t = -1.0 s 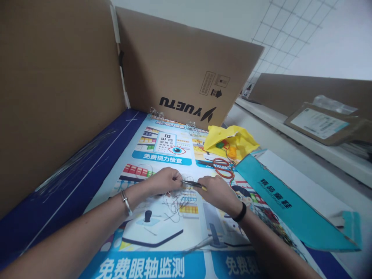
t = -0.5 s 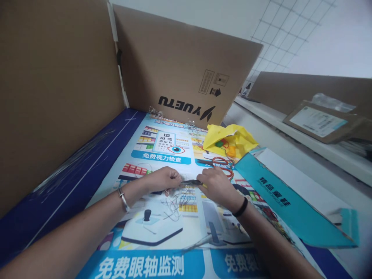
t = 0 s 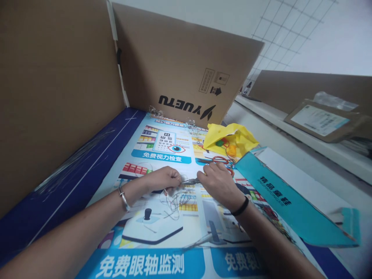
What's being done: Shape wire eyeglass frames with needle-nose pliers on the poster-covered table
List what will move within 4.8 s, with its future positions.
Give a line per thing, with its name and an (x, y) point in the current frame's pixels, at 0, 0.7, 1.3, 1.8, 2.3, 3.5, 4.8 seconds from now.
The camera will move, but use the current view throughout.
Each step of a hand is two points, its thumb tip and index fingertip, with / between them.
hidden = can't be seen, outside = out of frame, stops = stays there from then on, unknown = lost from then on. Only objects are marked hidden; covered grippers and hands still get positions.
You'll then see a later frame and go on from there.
wire eyeglass frame: (171, 194) (175, 188) (176, 185) (177, 188) stops
left hand: (180, 186)/(178, 188) (182, 180)/(182, 168) (180, 178)/(181, 177) (182, 176)/(185, 178) (180, 178)/(182, 181) (176, 181)/(179, 186) (179, 183)/(183, 187)

